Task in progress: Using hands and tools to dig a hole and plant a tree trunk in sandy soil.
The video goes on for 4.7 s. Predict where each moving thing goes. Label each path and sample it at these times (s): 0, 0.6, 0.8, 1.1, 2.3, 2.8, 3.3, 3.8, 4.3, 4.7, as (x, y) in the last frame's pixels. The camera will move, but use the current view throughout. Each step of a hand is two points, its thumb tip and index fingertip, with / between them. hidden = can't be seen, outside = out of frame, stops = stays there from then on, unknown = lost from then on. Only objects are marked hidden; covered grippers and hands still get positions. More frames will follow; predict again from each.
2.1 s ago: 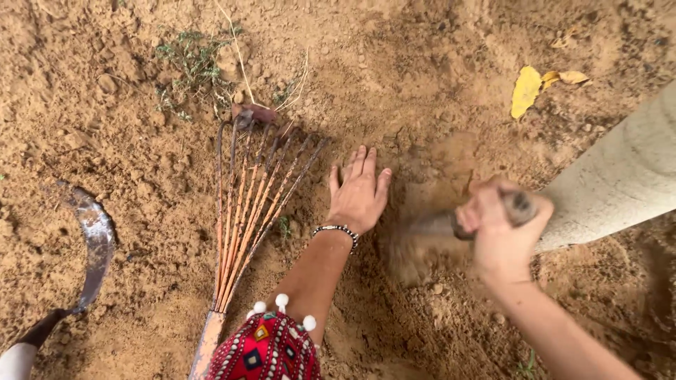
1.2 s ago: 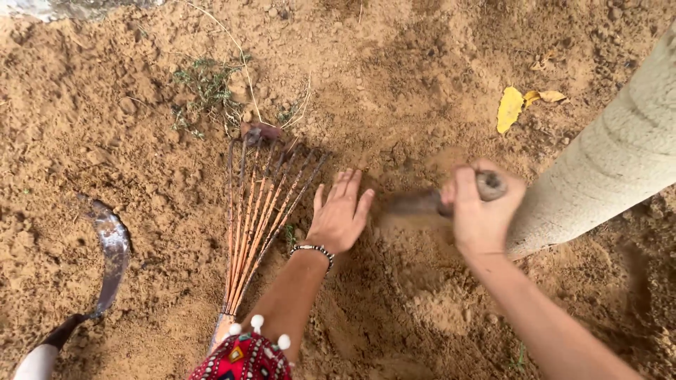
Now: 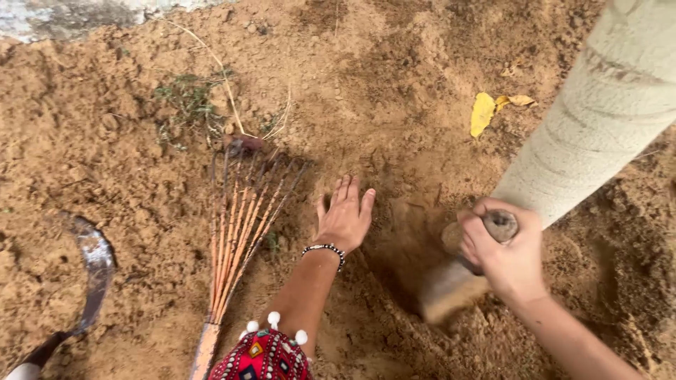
short hand hoe with wooden handle: (467, 266) (407, 251) (436, 247) (523, 271) (575, 187) (531, 215) (563, 202) (529, 276) (642, 229) (619, 232)
left hand: (369, 191)/(353, 176) (401, 189)/(386, 174) (387, 215)/(374, 211) (425, 240)/(402, 229) (406, 229)/(414, 193) (401, 231)/(409, 198) (401, 237)/(405, 205) (407, 238)/(406, 201) (417, 249)/(408, 240) (470, 272)/(449, 247)
right hand: (466, 220)/(472, 237) (449, 202)/(448, 227) (477, 212)/(482, 226) (573, 228)/(573, 251) (565, 145)/(570, 148) (549, 201)/(556, 203) (599, 179)/(591, 189) (578, 217)/(575, 223) outside (499, 240)/(498, 235)

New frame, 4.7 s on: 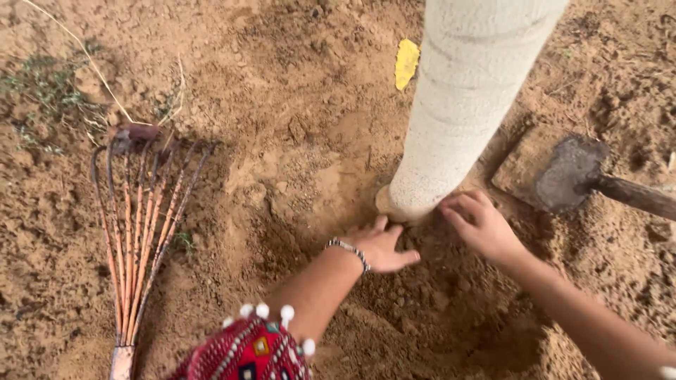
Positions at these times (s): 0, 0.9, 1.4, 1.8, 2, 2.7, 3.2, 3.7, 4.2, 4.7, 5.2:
left hand: (417, 257)/(398, 229) (271, 187)/(254, 163) (260, 176)/(234, 162) (233, 143)/(229, 134) (221, 143)/(237, 136) (255, 195)/(245, 169) (232, 225)/(217, 198) (227, 245)/(219, 218) (206, 256)/(216, 232) (256, 232)/(227, 209) (251, 198)/(233, 169)
right hand: (448, 215)/(449, 208) (321, 217)/(329, 177) (306, 193)/(345, 184) (267, 151)/(295, 141) (239, 175)/(239, 151) (272, 200)/(274, 173) (286, 215)/(282, 184) (241, 224)/(253, 197) (242, 278)/(243, 232) (301, 256)/(314, 225) (260, 227)/(277, 197)

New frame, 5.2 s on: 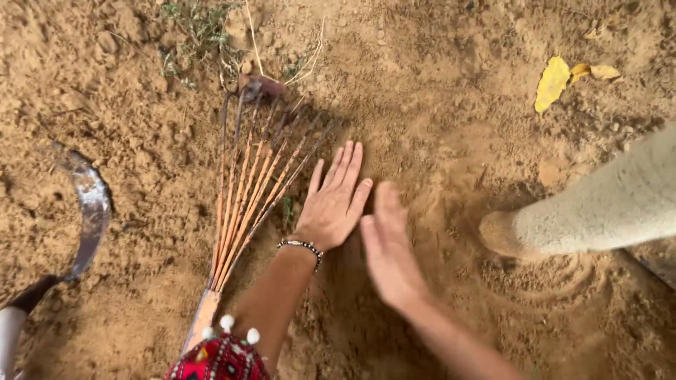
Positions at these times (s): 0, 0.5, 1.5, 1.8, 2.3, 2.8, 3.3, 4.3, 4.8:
left hand: (368, 180)/(354, 143) (390, 157)/(375, 120) (395, 206)/(365, 168) (437, 253)/(431, 205) (420, 259)/(440, 235) (416, 216)/(418, 184) (423, 321)/(418, 292) (398, 284)/(398, 236) (442, 336)/(444, 305)
right hand: (374, 215)/(390, 186) (401, 180)/(423, 158) (439, 235)/(456, 199) (461, 289)/(460, 255) (444, 281)/(471, 257) (420, 252)/(427, 219) (437, 339)/(432, 302) (415, 354)/(432, 289) (458, 364)/(465, 342)

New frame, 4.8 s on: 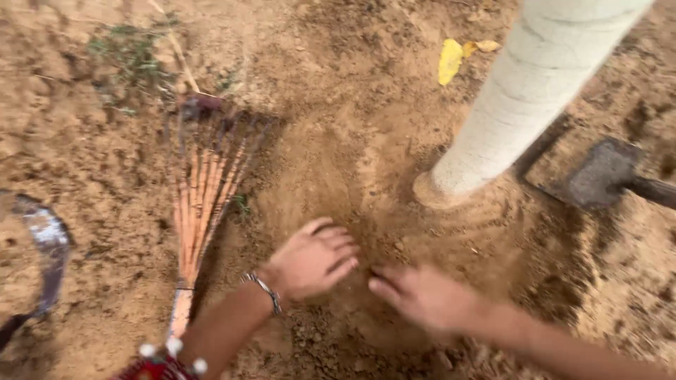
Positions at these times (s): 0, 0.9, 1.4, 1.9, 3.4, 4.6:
short hand hoe with wooden handle: (615, 178) (609, 182) (594, 138) (591, 102) (497, 86) (478, 58)
left hand: (359, 263)/(362, 242) (465, 189)/(459, 182) (555, 189)/(541, 178) (530, 162)/(523, 136) (477, 225)/(455, 214) (472, 220)/(459, 194)
right hand: (374, 279)/(384, 267) (594, 196)/(569, 170) (610, 162)/(614, 140) (613, 45)/(614, 52) (490, 41)/(497, 51) (462, 57)/(457, 58)

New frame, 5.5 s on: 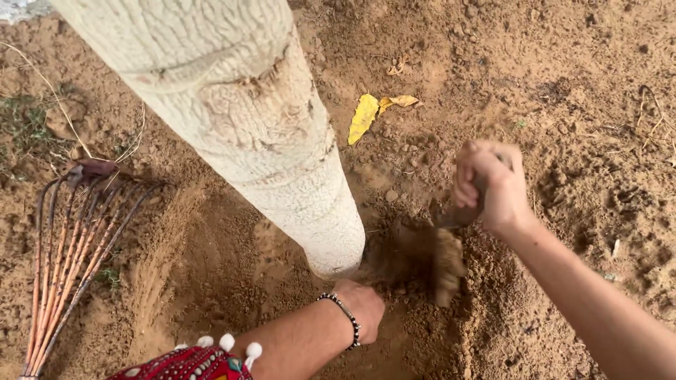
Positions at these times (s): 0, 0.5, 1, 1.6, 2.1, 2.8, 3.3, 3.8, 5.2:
short hand hoe with wooden handle: (454, 220) (441, 221) (440, 248) (448, 270) (423, 236) (420, 327) (583, 197) (603, 213) (603, 213)
left hand: (363, 333)/(354, 321) (366, 311)/(364, 302) (366, 330)/(358, 318) (359, 320)/(355, 311) (378, 279)/(365, 253) (348, 308)/(357, 299) (440, 281)/(417, 253) (433, 288)/(405, 255) (484, 233)/(455, 211)
right hand: (464, 163)/(474, 184) (462, 160)/(469, 178) (485, 202)/(487, 229) (489, 231)/(491, 260) (444, 197)/(445, 213) (412, 266)/(418, 294) (530, 165)/(544, 173) (431, 224)/(427, 195) (515, 230)/(531, 198)

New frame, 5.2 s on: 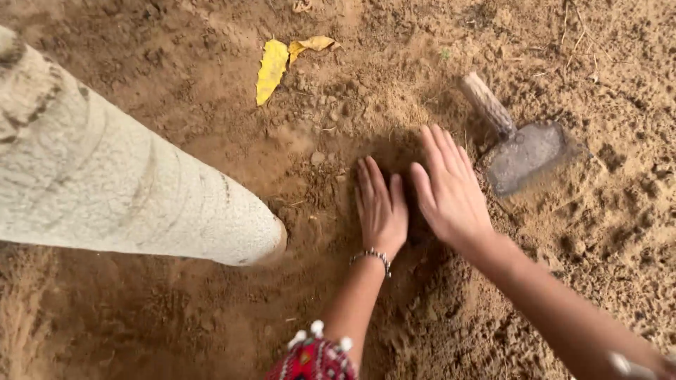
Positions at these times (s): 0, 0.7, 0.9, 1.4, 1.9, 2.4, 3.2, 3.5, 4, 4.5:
left hand: (397, 180)/(369, 162) (403, 234)/(393, 199) (393, 245)/(381, 211) (352, 268)/(336, 232) (300, 306)/(323, 271) (222, 245)/(249, 212) (218, 169)/(232, 135) (204, 135)/(213, 104) (243, 198)/(261, 173) (210, 167)/(252, 165)
right hand: (418, 171)/(432, 134) (406, 211)/(413, 176) (394, 229)/(406, 184) (354, 204)/(343, 168) (278, 174)/(272, 161) (285, 211)/(276, 210) (281, 188)/(275, 175) (223, 195)/(210, 174) (309, 204)/(304, 194) (300, 208)/(299, 190)

